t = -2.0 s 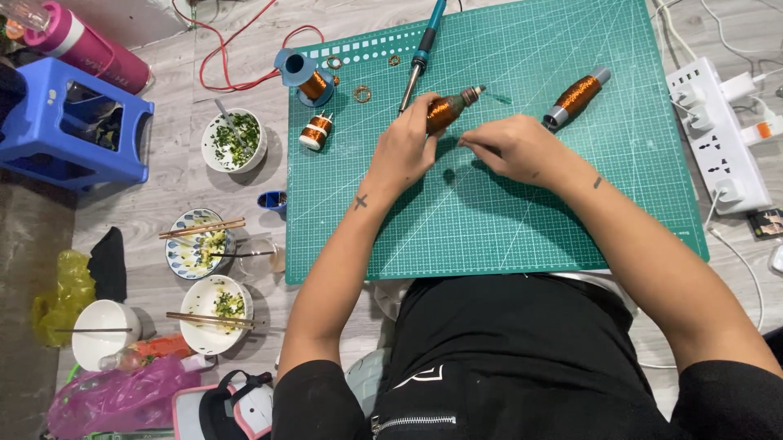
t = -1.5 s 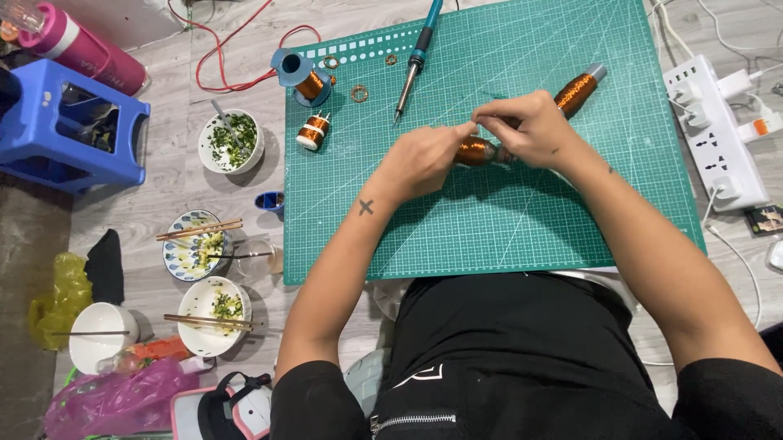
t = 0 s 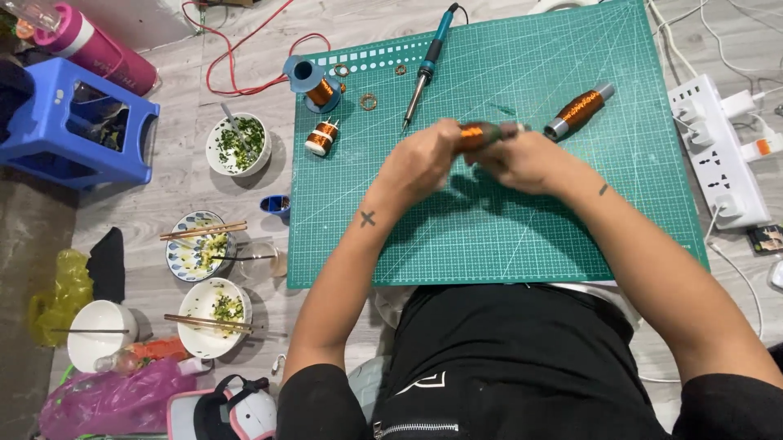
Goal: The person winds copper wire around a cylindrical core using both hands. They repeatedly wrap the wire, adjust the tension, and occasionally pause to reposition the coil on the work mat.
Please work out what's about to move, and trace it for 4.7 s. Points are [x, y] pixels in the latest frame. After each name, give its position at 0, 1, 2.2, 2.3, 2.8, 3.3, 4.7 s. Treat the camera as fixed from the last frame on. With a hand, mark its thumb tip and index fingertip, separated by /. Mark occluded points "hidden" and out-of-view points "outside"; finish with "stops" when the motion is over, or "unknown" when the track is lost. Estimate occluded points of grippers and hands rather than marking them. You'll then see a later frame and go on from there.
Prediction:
copper-wound core with pointed tip: [476, 136] [496, 172] [488, 162] [479, 149] [443, 112] [426, 104] [158, 113]
gray tube spool of copper wire: [580, 111] [580, 111] [580, 111] [580, 111] [580, 111] [542, 126] [618, 69]
left hand: [454, 142]/[457, 137] [474, 166]/[478, 163] [468, 162]/[473, 149] [472, 152]/[475, 120] [459, 127]/[445, 96] [442, 120]/[430, 89] [178, 105]/[173, 103]
right hand: [488, 160]/[482, 165] [497, 125]/[486, 133] [493, 138]/[483, 141] [506, 151]/[485, 135] [495, 139]/[485, 143] [550, 142]/[518, 110] [617, 85]/[614, 65]

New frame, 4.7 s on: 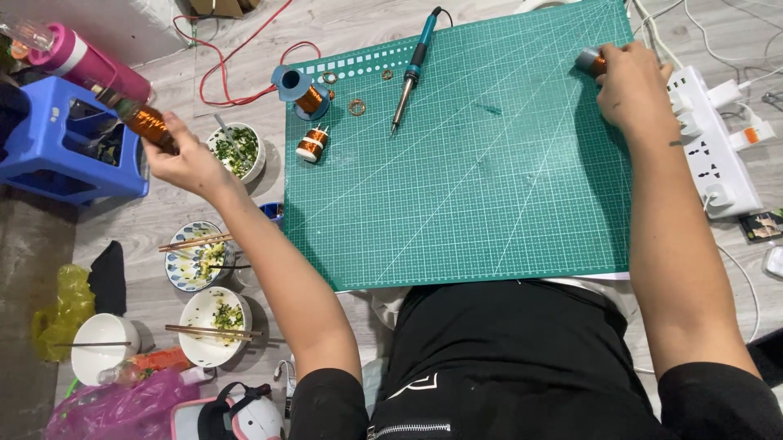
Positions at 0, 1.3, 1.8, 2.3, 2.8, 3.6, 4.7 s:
copper-wound core with pointed tip: [147, 123] [370, 91] [440, 78] [449, 90] [452, 89] [466, 126] [473, 164]
left hand: [167, 115]/[162, 113] [396, 112]/[389, 75] [460, 101]/[453, 56] [457, 100]/[454, 79] [468, 106]/[461, 98] [461, 146]/[451, 114] [473, 177]/[465, 161]
right hand: [606, 79]/[602, 59] [526, 80]/[530, 26] [464, 110]/[445, 96] [467, 118]/[462, 90] [466, 106]/[474, 72] [481, 131]/[469, 108] [494, 123]/[495, 121]

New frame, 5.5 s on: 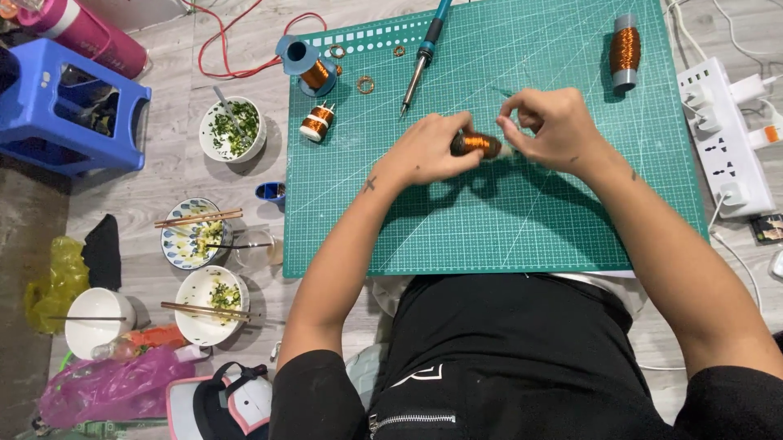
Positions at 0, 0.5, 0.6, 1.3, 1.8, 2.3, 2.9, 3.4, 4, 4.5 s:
copper-wound core with pointed tip: [477, 145] [466, 132] [472, 153] [468, 151] [468, 113] [466, 97] [464, 89] [485, 147] [475, 102] [485, 157]
left hand: [478, 155]/[466, 144] [471, 137]/[465, 134] [472, 156]/[466, 152] [467, 152]/[461, 151] [471, 115]/[463, 112] [471, 106]/[475, 78] [466, 96]/[464, 77] [486, 155]/[480, 140] [470, 117]/[459, 89] [479, 169]/[472, 145]
right hand: [504, 120]/[506, 118] [491, 135]/[491, 123] [499, 118]/[500, 117] [491, 125]/[490, 125] [493, 129]/[490, 127] [490, 128]/[489, 121] [490, 122]/[493, 119] [502, 119]/[503, 112] [495, 138]/[495, 134] [499, 120]/[502, 117]

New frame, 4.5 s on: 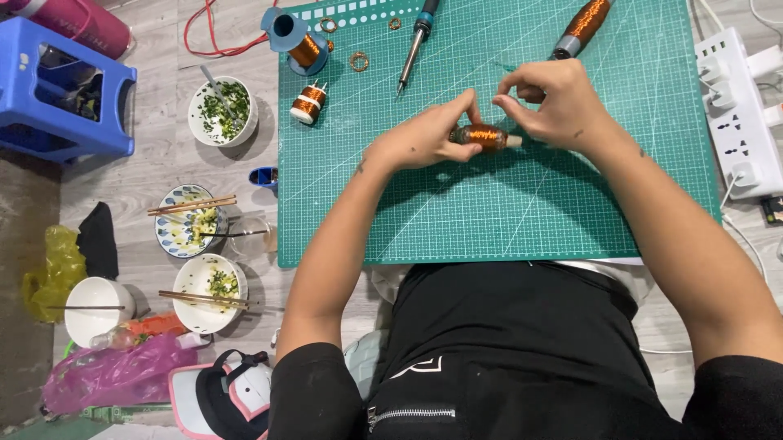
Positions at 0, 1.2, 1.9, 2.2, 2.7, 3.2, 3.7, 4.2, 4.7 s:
copper-wound core with pointed tip: [485, 138] [419, 50] [343, 51] [386, 67] [435, 80] [456, 80] [482, 140] [459, 94] [466, 111]
gray tube spool of copper wire: [585, 23] [526, 12] [605, 10] [609, 12] [623, 6] stops
left hand: [478, 151]/[471, 126] [442, 56]/[438, 49] [369, 55]/[369, 37] [421, 90]/[408, 48] [462, 108]/[453, 66] [478, 110]/[463, 65] [475, 155]/[472, 118] [463, 108]/[442, 82] [464, 129]/[455, 93]
right hand: [499, 98]/[502, 95] [559, 27]/[516, 0] [606, 27]/outside [616, 30]/outside [578, 31]/outside [478, 111]/[478, 123] [495, 105]/[496, 102] [483, 120]/[481, 115] [494, 116]/[486, 111]

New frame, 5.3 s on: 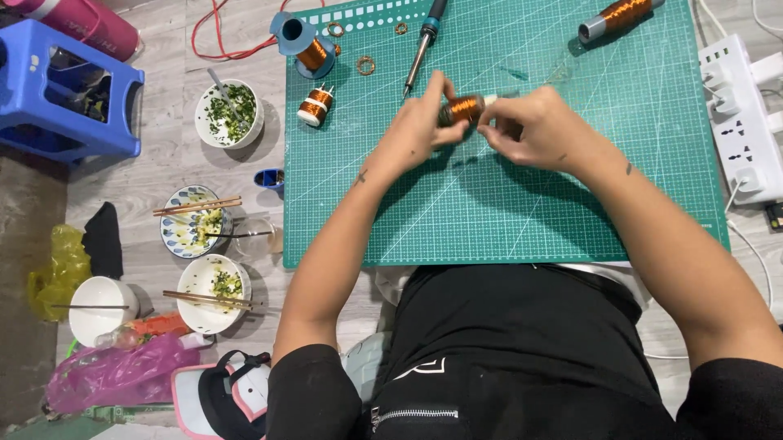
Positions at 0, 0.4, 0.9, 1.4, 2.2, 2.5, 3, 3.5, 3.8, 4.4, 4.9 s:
copper-wound core with pointed tip: [462, 110] [470, 123] [466, 105] [477, 148] [454, 86] [481, 144] [465, 103] [466, 117] [485, 153] [465, 102] [464, 107]
left hand: [466, 128]/[453, 93] [468, 141]/[461, 107] [469, 119]/[454, 92] [469, 168]/[469, 131] [460, 95]/[442, 76] [476, 148]/[474, 129] [469, 115]/[452, 96] [466, 132]/[461, 102] [479, 160]/[476, 141] [467, 111]/[455, 91] [468, 117]/[457, 98]
right hand: [489, 132]/[486, 131] [492, 124]/[490, 112] [492, 130]/[496, 128] [491, 120]/[495, 120] [488, 113]/[491, 111] [501, 109]/[500, 105] [486, 129]/[491, 121] [488, 117]/[489, 114] [505, 105]/[509, 103] [487, 137]/[487, 130] [483, 141]/[485, 135]

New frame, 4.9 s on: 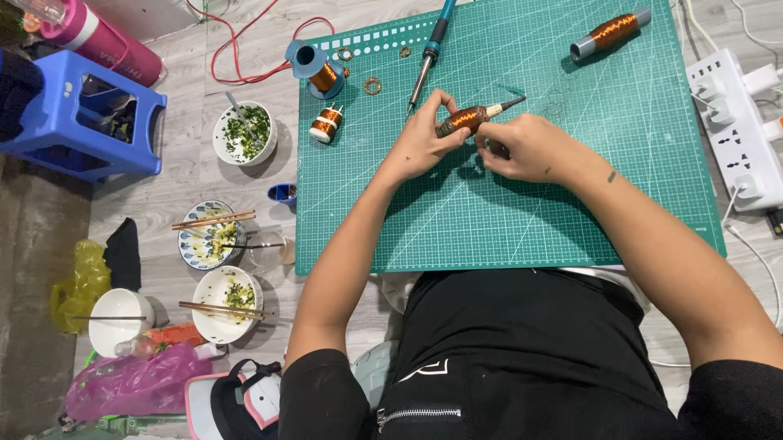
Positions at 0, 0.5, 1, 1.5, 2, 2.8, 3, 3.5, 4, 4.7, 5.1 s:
copper-wound core with pointed tip: [465, 121] [466, 122] [465, 126] [466, 126] [463, 116] [481, 151] [469, 120] [481, 166] [464, 112] [463, 113] [480, 159]
left hand: [469, 130]/[458, 113] [468, 131]/[459, 112] [468, 132]/[459, 116] [467, 135]/[457, 119] [464, 122]/[454, 109] [479, 161]/[471, 139] [472, 129]/[458, 109] [476, 173]/[474, 152] [465, 122]/[455, 101] [465, 121]/[452, 102] [476, 163]/[472, 142]
right hand: [483, 153]/[485, 146] [486, 152]/[482, 145] [487, 155]/[491, 151] [488, 154]/[494, 154] [487, 144]/[480, 145] [504, 118]/[529, 129] [497, 139]/[487, 136] [500, 121]/[517, 130] [487, 139]/[491, 145] [490, 137]/[489, 137] [501, 129]/[508, 133]

